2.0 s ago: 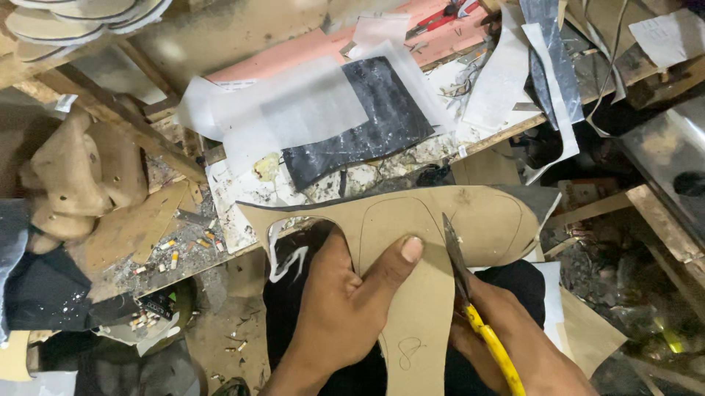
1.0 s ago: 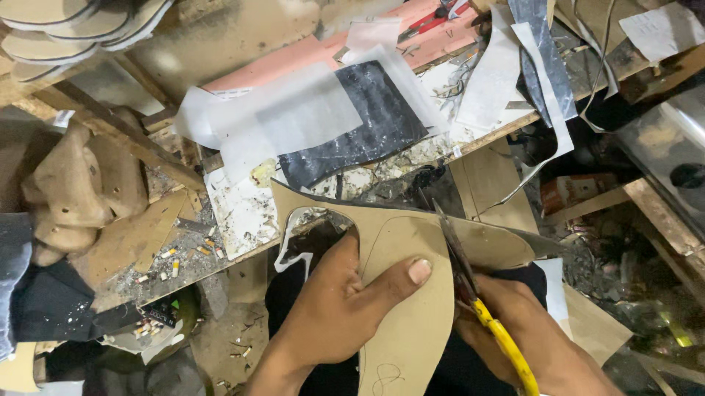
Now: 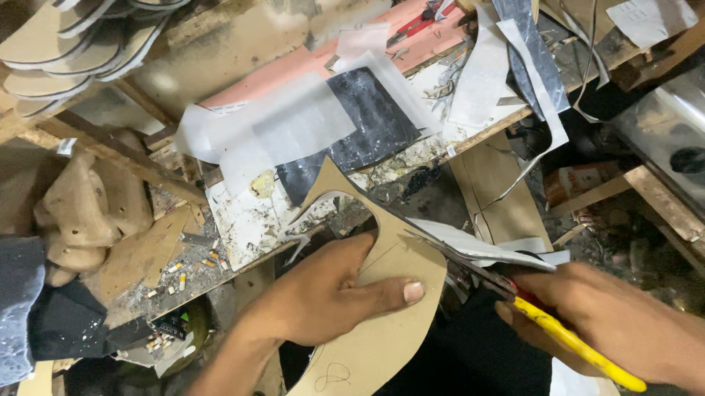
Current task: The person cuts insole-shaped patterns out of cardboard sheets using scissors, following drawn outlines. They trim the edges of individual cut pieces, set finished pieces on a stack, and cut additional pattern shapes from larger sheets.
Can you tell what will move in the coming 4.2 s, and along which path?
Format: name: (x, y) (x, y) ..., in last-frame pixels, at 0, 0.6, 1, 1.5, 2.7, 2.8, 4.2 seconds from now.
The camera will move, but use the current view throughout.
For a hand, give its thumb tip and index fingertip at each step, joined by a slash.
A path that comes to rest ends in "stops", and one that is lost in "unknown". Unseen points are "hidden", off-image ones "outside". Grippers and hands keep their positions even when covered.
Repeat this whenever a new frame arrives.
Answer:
tan cardboard insole marked 8: (361, 346) (311, 193) (317, 188) (302, 157) (380, 90) (379, 87) (396, 166)
scissors with yellow and red handles: (511, 297) (454, 230) (482, 233) (509, 230) (557, 282) (557, 282) (516, 288)
tan cardboard offcut: (485, 247) (475, 208) (475, 208) hidden hidden hidden hidden
left hand: (401, 292)/(392, 268) (402, 185)/(401, 173) (432, 185)/(427, 173) (440, 184)/(433, 168) (492, 190)/(475, 159) (492, 190)/(470, 154) (409, 184)/(401, 155)
right hand: (511, 323)/(526, 321) (429, 249)/(431, 256) (452, 248)/(451, 251) (470, 246)/(473, 246) (522, 302)/(530, 287) (523, 302)/(526, 287) (501, 308)/(504, 298)

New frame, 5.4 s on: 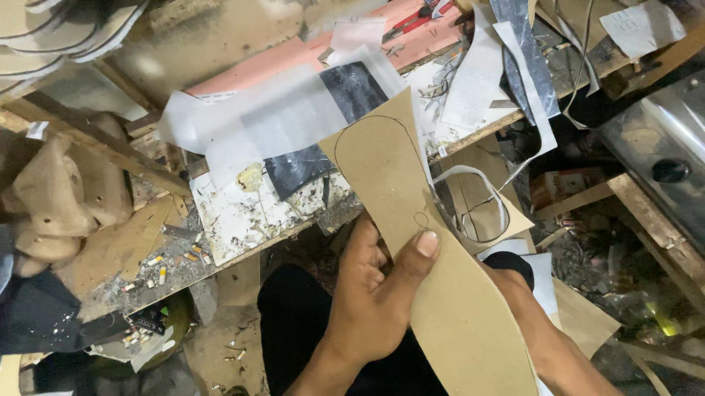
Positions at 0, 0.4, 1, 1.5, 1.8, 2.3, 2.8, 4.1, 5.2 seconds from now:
tan cardboard insole marked 8: (432, 251) (445, 298) (455, 303) (433, 301) (427, 302) (434, 303) (445, 298) (441, 300) (437, 335)
scissors with yellow and red handles: hidden (450, 253) (447, 259) (444, 264) (448, 273) hidden hidden (441, 243) (454, 294)
left hand: (427, 238)/(423, 213) (408, 237)/(400, 213) (345, 231)/(370, 179) (368, 213)/(377, 209) (408, 234)/(385, 202) (377, 205)/(368, 184) (381, 210)/(399, 195) (413, 240)/(410, 236) (416, 248)/(419, 238)
right hand: (458, 314)/(447, 283) (447, 303)/(430, 271) (438, 308)/(417, 281) (444, 307)/(428, 275) (447, 325)/(443, 274) (447, 318)/(436, 289) (436, 311)/(422, 279) (444, 315)/(430, 291) (432, 313)/(416, 263)

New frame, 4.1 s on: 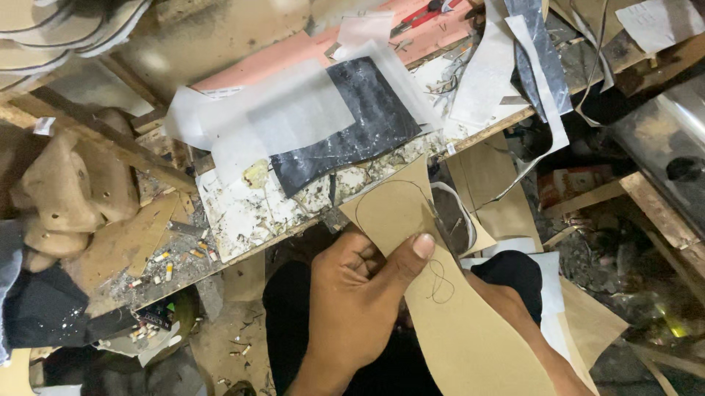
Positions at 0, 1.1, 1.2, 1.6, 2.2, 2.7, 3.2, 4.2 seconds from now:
tan cardboard insole marked 8: (452, 303) (448, 337) (442, 338) (409, 346) (355, 348) (328, 345) (278, 251) (259, 266)
scissors with yellow and red handles: (449, 242) (464, 295) (463, 295) (473, 298) (492, 306) (502, 309) (464, 296) (475, 285)
left hand: (424, 240)/(420, 236) (427, 249)/(429, 238) (424, 249)/(426, 238) (424, 257)/(428, 249) (413, 272)/(424, 264) (400, 281)/(404, 281) (388, 226)/(375, 191) (420, 237)/(423, 224)
right hand: (452, 315)/(437, 291) (441, 314)/(425, 263) (439, 312)/(427, 264) (457, 323)/(446, 297) (480, 328)/(484, 323) (498, 333)/(512, 331) (441, 310)/(440, 293) (442, 292)/(435, 272)

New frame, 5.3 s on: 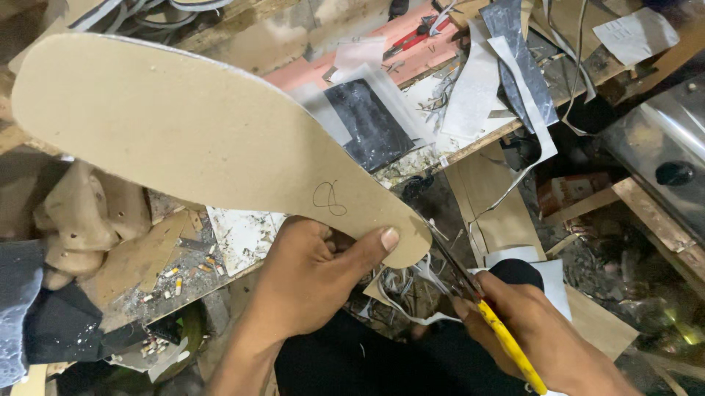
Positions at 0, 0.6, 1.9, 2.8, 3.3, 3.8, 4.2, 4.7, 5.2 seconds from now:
tan cardboard insole marked 8: (226, 148) (270, 148) (411, 327) (289, 225) (327, 252) (246, 219) (281, 225) (367, 224) (394, 277)
scissors with yellow and red handles: (479, 300) (471, 299) (466, 296) (460, 300) (454, 304) (455, 318) (482, 297) (490, 278) (492, 274)
left hand: (390, 239)/(395, 241) (394, 244)/(398, 240) (422, 281)/(422, 267) (380, 258)/(365, 240) (409, 275)/(406, 257) (385, 289)/(375, 265) (393, 258)/(376, 243) (427, 281)/(429, 254) (356, 248)/(429, 284)
right hand: (462, 323)/(461, 309) (451, 310)/(460, 305) (462, 340)/(471, 255) (451, 351)/(461, 275) (441, 357)/(457, 280) (470, 361)/(473, 305) (449, 336)/(459, 300) (441, 313)/(446, 294) (455, 303)/(463, 283)

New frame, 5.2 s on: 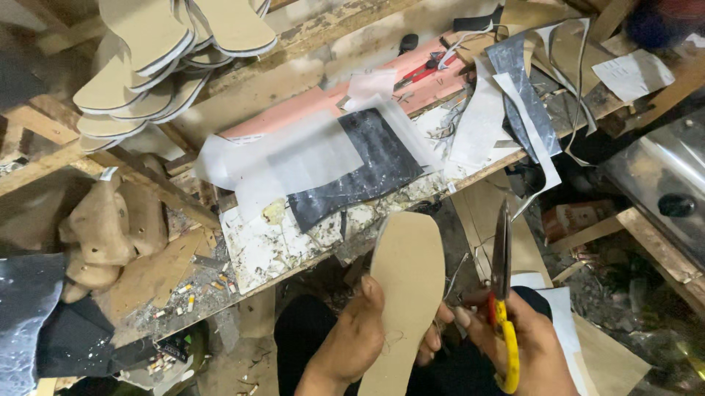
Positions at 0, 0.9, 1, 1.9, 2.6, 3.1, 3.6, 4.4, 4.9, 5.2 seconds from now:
tan cardboard insole marked 8: (404, 299) (357, 198) (378, 203) (378, 193) (132, 4) stops
scissors with yellow and red handles: (500, 299) (472, 283) (471, 288) (469, 320) (459, 327) (449, 298) (456, 155) (481, 166) stops
white foam sheet: (297, 165) (297, 165) (297, 165) (297, 165) (297, 165) (297, 165) (248, 148) (310, 153) (307, 151) (312, 148)
left hand: (372, 270)/(440, 307) (379, 266)/(388, 252) (373, 266)/(385, 256) (344, 249)/(385, 244) (109, 14)/outside (292, 196)/(269, 176) (252, 186)/(235, 185) (303, 214)/(294, 209) (298, 212)/(289, 208) (300, 213)/(287, 207)
right hand: (464, 328)/(471, 308) (440, 314)/(441, 291) (446, 313)/(451, 282) (455, 346)/(457, 325) (445, 353)/(455, 341) (444, 330)/(454, 290) (457, 175)/(475, 159) (401, 156)/(416, 137) (397, 164)/(410, 143) (398, 169)/(413, 146)

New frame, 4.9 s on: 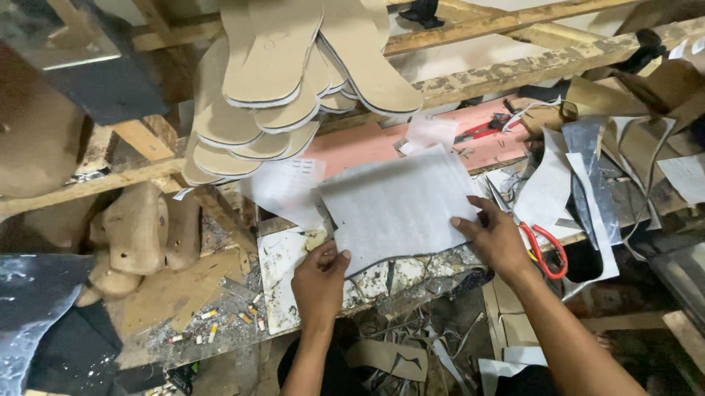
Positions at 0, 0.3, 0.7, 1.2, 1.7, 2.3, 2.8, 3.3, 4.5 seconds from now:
black-backed cardboard sheet with insole outlines: (394, 217) (394, 217) (392, 211) (388, 217) (436, 182) (442, 261) (436, 288) (458, 266) (457, 281)
white foam sheet: (397, 209) (404, 206) (406, 204) (425, 234) (472, 204) outside (545, 395) (543, 341) hidden
left hand: (345, 254)/(333, 245) (346, 255)/(331, 244) (350, 249)/(340, 232) (365, 248)/(356, 219) (423, 276)/(418, 244) (405, 282)/(386, 250) (396, 314)/(389, 273) (396, 309)/(389, 272) (438, 334)/(441, 299)
right hand: (455, 223)/(468, 202) (453, 226)/(470, 205) (469, 218)/(473, 212) (425, 273)/(449, 218) (499, 239)/(493, 204) (512, 371)/(534, 307) (563, 304)/(540, 286) (578, 301)/(565, 277) (554, 338)/(523, 293)

